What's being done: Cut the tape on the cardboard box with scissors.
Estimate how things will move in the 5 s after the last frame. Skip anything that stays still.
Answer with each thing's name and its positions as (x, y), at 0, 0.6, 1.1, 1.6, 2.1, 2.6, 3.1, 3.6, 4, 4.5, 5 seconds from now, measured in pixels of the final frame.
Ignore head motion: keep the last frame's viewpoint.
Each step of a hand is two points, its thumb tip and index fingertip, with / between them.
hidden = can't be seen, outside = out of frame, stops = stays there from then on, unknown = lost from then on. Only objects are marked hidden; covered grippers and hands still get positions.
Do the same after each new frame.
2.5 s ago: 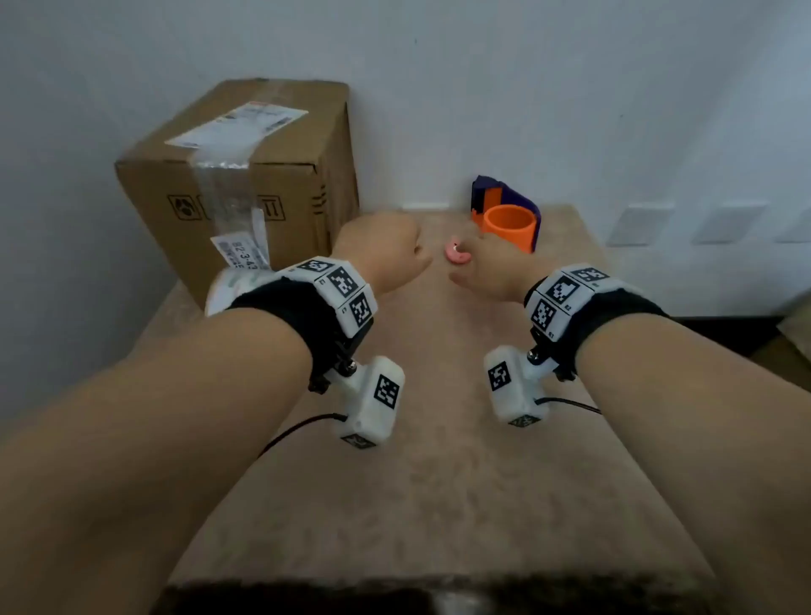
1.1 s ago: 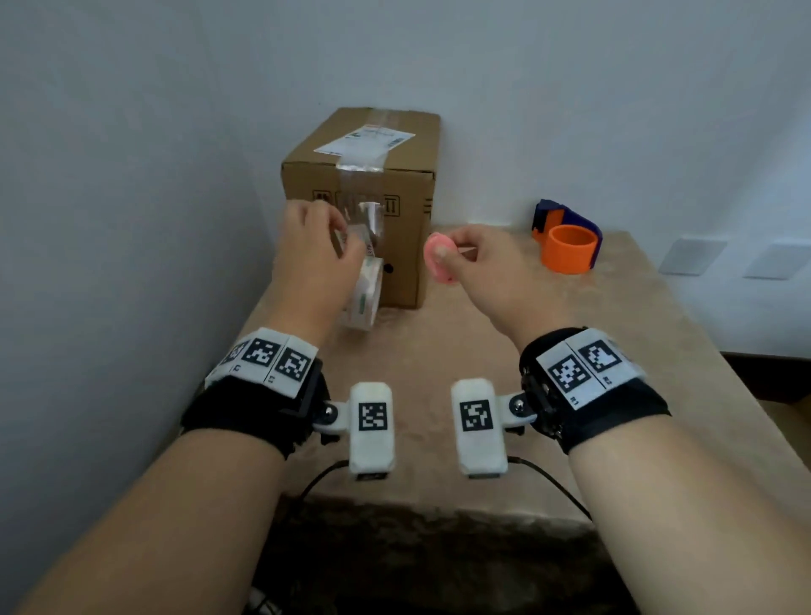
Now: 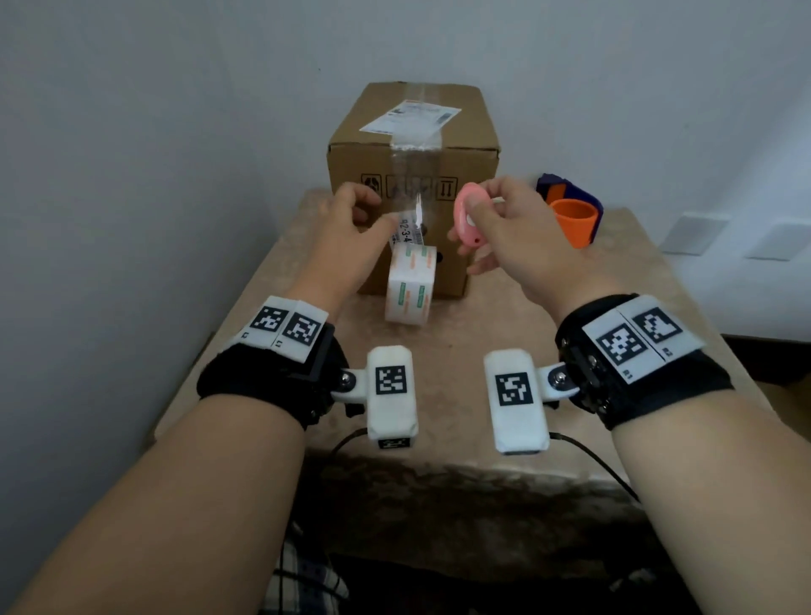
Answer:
small pink cutter: (471, 213) (450, 206) (440, 221) (437, 208) (423, 231) (412, 230) (425, 231) (427, 231) (463, 249) (462, 227) (466, 229)
roll of transparent tape: (411, 284) (413, 283) (413, 287) (403, 284) (408, 288) (406, 287) (406, 289) (408, 290) (397, 301) (387, 305) (383, 297)
left hand: (397, 208)/(381, 199) (412, 235)/(397, 220) (410, 237)/(407, 239) (403, 234)/(400, 235) (404, 236)/(404, 241) (399, 237)/(402, 245) (400, 232)/(398, 234) (408, 237)/(419, 214) (409, 248)/(421, 216) (399, 256)/(404, 234) (392, 243)/(396, 214)
right hand: (471, 192)/(465, 193) (446, 204)/(444, 187) (423, 221)/(424, 212) (432, 209)/(425, 195) (409, 230)/(408, 224) (402, 229)/(402, 223) (408, 226)/(422, 232) (418, 229)/(421, 229) (455, 246)/(457, 247) (455, 224)/(454, 217) (454, 227)/(458, 226)

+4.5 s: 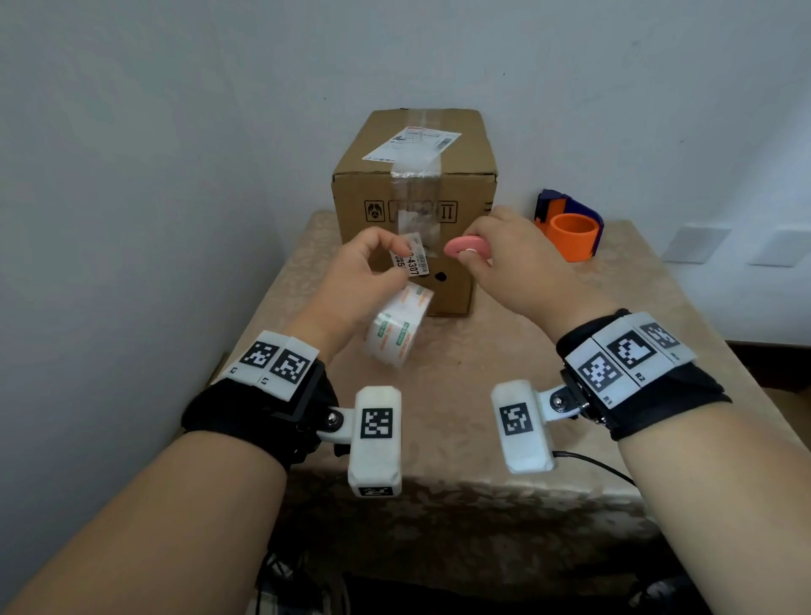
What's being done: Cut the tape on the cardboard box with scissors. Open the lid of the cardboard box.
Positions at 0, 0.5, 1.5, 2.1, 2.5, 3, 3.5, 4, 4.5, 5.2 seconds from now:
small pink cutter: (468, 247) (472, 249) (569, 312) hidden hidden hidden hidden hidden hidden hidden
roll of transparent tape: (398, 325) (394, 318) (520, 277) (517, 294) stops
left hand: (408, 277)/(413, 256) (401, 265)/(405, 239) (536, 306)/(558, 301) (438, 235)/(442, 221) (377, 239)/(366, 221) (409, 233)/(401, 228) (413, 196)/(393, 170) (405, 240)/(383, 174) (417, 212)/(385, 176) (437, 257)/(398, 177)
right hand: (461, 245)/(459, 237) (460, 248)/(464, 246) (584, 303)/(590, 299) (531, 233)/(522, 208) (454, 225)/(458, 147) (458, 232)/(456, 162) (426, 196)/(444, 173) (413, 244)/(448, 175) (429, 206)/(446, 179) (443, 184)/(442, 176)

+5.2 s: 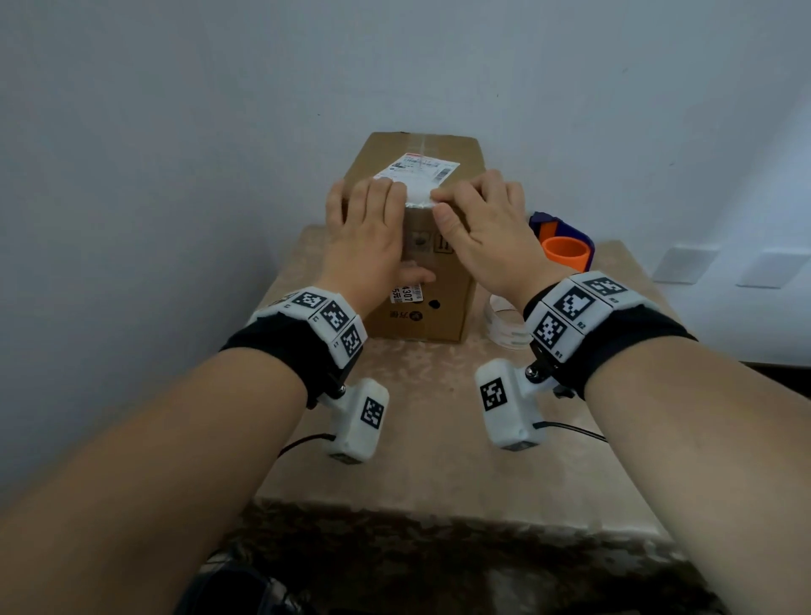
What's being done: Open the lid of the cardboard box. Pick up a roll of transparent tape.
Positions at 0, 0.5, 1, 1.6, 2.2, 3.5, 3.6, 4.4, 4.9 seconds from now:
brown cardboard box: (416, 235) (414, 234) (413, 232) (412, 232) (406, 234) (333, 210) (326, 213) stops
roll of transparent tape: (511, 323) (511, 323) (511, 323) (511, 323) (511, 323) (511, 323) (511, 323) (517, 294) (469, 274)
left hand: (430, 278)/(391, 197) (441, 219)/(411, 205) (408, 254)/(415, 186) (408, 200)/(419, 192) (387, 205)/(371, 180) (343, 178)/(345, 166) (403, 199)/(409, 185) (511, 310)/(513, 306) (463, 278)/(472, 273)
right hand: (437, 207)/(436, 197) (445, 228)/(445, 201) (412, 257)/(425, 183) (406, 232)/(420, 191) (409, 200)/(413, 189) (414, 228)/(436, 163) (455, 254)/(477, 193) (507, 327)/(520, 283) (467, 283)/(484, 240)

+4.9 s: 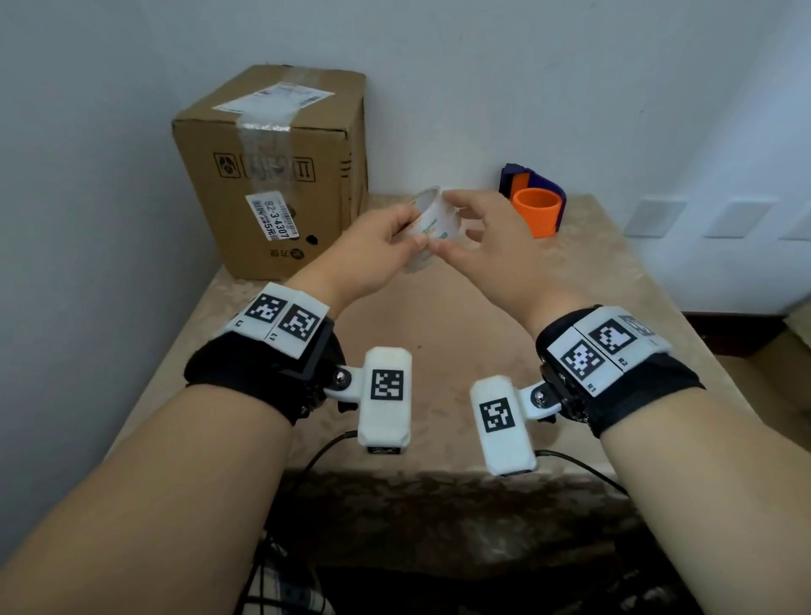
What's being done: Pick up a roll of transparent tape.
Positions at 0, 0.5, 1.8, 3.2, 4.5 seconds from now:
roll of transparent tape: (431, 228) (427, 245) (411, 260) (416, 264) (420, 284)
left hand: (424, 233)/(435, 228) (438, 238)/(442, 239) (422, 229)/(406, 246) (423, 245)/(428, 224) (442, 241)/(446, 239)
right hand: (429, 237)/(445, 191) (451, 222)/(446, 217) (449, 213)/(444, 218) (449, 234)/(441, 209) (463, 223)/(447, 216)

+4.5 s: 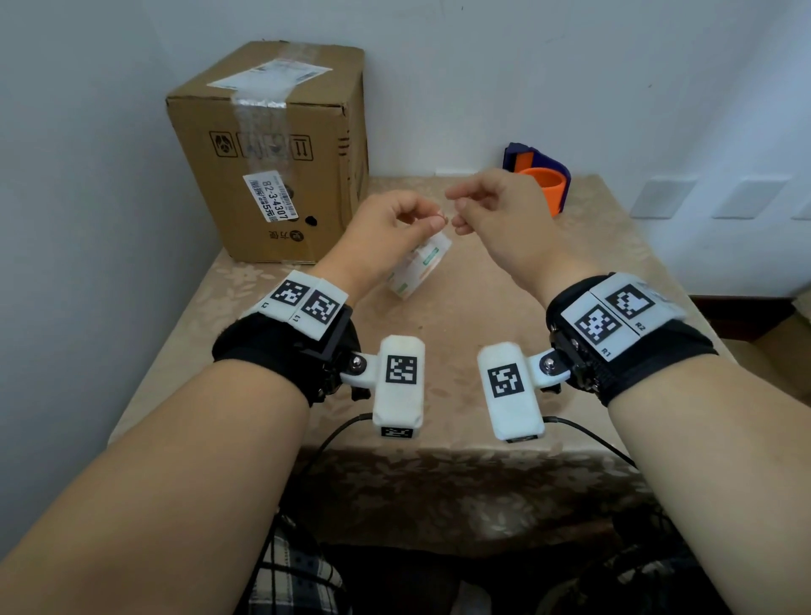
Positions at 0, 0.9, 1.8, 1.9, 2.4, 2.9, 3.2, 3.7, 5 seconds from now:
small pink cutter: hidden hidden hidden hidden hidden hidden hidden (540, 269) (496, 217)
roll of transparent tape: (419, 264) (440, 265) (444, 264) (443, 261) (438, 252) (435, 241) (452, 258) (423, 203) (411, 200)
left hand: (442, 219)/(446, 218) (433, 212)/(430, 223) (441, 240)/(440, 219) (440, 238)/(435, 215) (444, 247)/(431, 261) (449, 238)/(426, 259) (457, 263)/(453, 264) (426, 200)/(426, 212) (413, 213)/(410, 194)
right hand: (463, 202)/(447, 194) (445, 204)/(443, 193) (447, 216)/(446, 218) (446, 214)/(447, 211) (450, 233)/(449, 246) (455, 230)/(449, 220) (485, 244)/(476, 222) (527, 215)/(517, 210) (493, 225)/(495, 232)

